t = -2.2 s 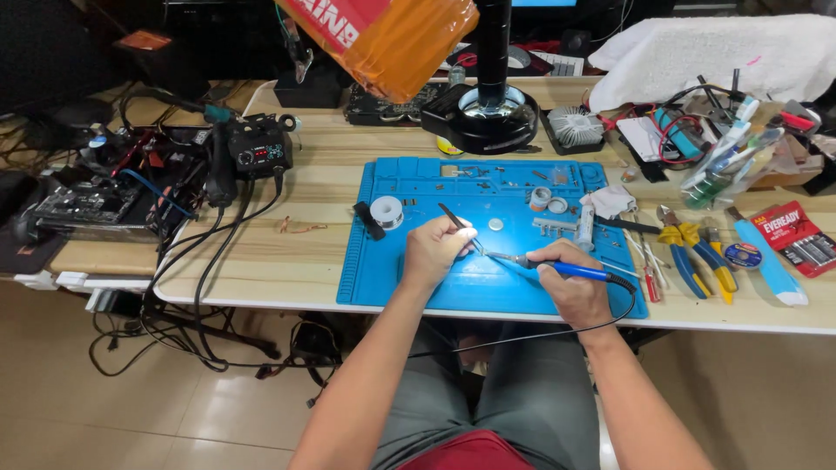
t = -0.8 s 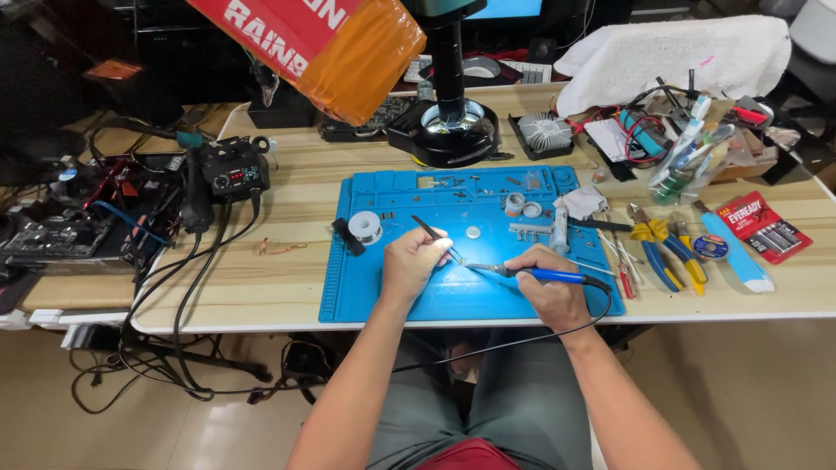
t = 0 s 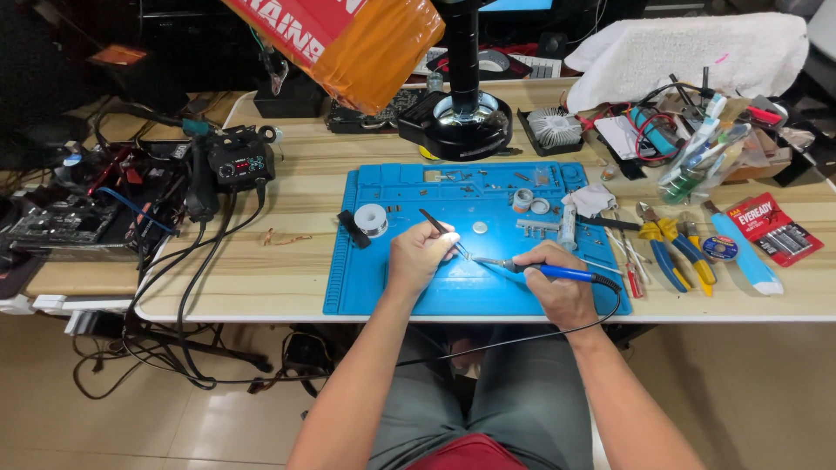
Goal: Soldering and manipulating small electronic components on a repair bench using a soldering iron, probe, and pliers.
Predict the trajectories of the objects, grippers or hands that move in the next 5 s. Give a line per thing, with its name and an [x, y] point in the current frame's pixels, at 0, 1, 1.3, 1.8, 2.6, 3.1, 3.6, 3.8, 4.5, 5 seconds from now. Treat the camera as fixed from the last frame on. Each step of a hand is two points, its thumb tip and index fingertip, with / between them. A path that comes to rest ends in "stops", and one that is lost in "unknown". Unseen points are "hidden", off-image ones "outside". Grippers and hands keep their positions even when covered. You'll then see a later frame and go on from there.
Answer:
blue soldering iron: [543, 269] [552, 266] [547, 269] [566, 261] stops
black tweezers: [444, 232] [445, 232] [444, 232] [431, 224] [401, 227] stops
left hand: [453, 235]/[453, 227] [453, 235]/[454, 227] [453, 235]/[453, 227] [447, 225]/[443, 216] [463, 257]/[464, 244] [464, 243]/[458, 243] [419, 178]/[420, 178] [420, 184]/[415, 187] [450, 201]/[445, 203] [459, 257]/[459, 256]
right hand: [529, 267]/[515, 260] [540, 262]/[523, 255] [534, 266]/[520, 258] [559, 255]/[545, 246] [567, 255]/[562, 238] [565, 254]/[562, 239] [566, 252]/[562, 238] [565, 253]/[561, 239] stops

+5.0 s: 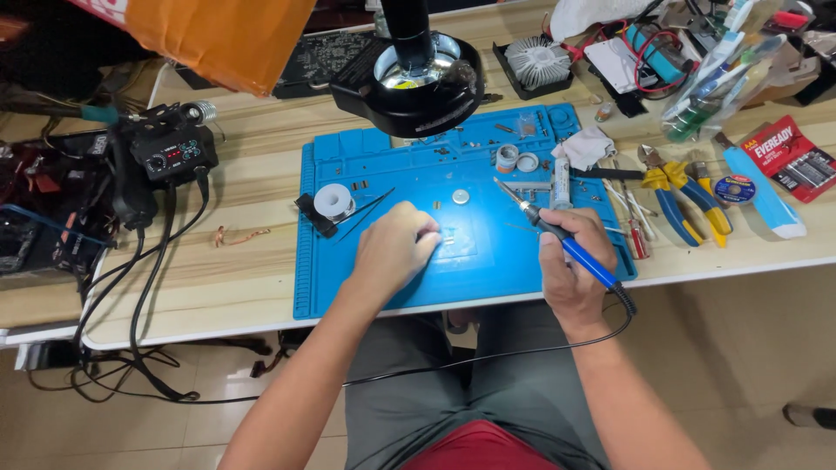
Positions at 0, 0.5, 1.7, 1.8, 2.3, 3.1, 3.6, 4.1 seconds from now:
blue soldering iron: [564, 240] [563, 241] [563, 249] [564, 248] [564, 247] [487, 289] [524, 259] [532, 259]
left hand: [436, 237]/[436, 235] [449, 248]/[448, 238] [456, 247]/[449, 242] [454, 242]/[448, 241] [451, 241]/[448, 231] [435, 278]/[442, 278] [428, 265]/[429, 260] [450, 240]/[450, 229]
right hand: [549, 230]/[544, 215] [551, 230]/[544, 216] [550, 237]/[542, 223] [552, 238]/[543, 223] [552, 234]/[541, 221] [473, 291]/[482, 273] [507, 260]/[518, 239] [522, 255]/[525, 236]

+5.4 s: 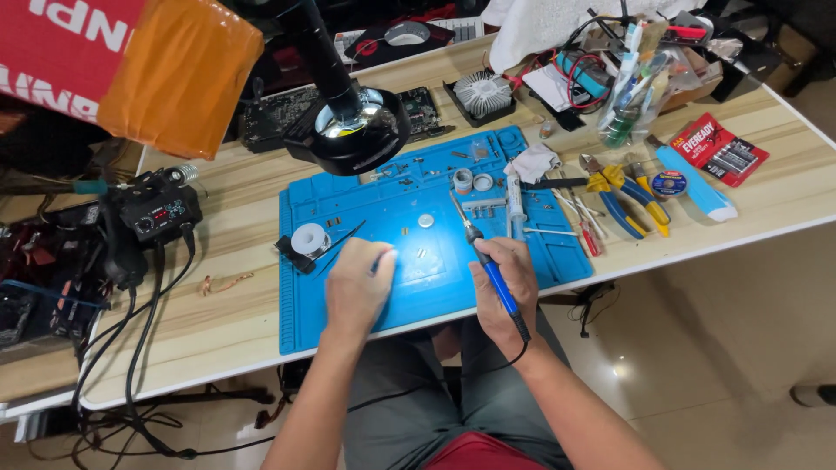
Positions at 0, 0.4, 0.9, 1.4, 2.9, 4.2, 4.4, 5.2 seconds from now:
blue soldering iron: [487, 264] [488, 262] [488, 261] [497, 248] [497, 234] [489, 238] stops
black tweezers: [342, 242] [342, 242] [346, 241] [358, 241] [391, 224] stops
left hand: [394, 255]/[392, 251] [355, 259]/[344, 240] [349, 251]/[342, 241] [362, 246]/[366, 237] [403, 235]/[402, 219] stops
right hand: [479, 258]/[476, 242] [475, 261]/[478, 246] [476, 259]/[481, 244] [483, 245]/[484, 229] [481, 230]/[477, 227] [475, 241]/[470, 235] stops

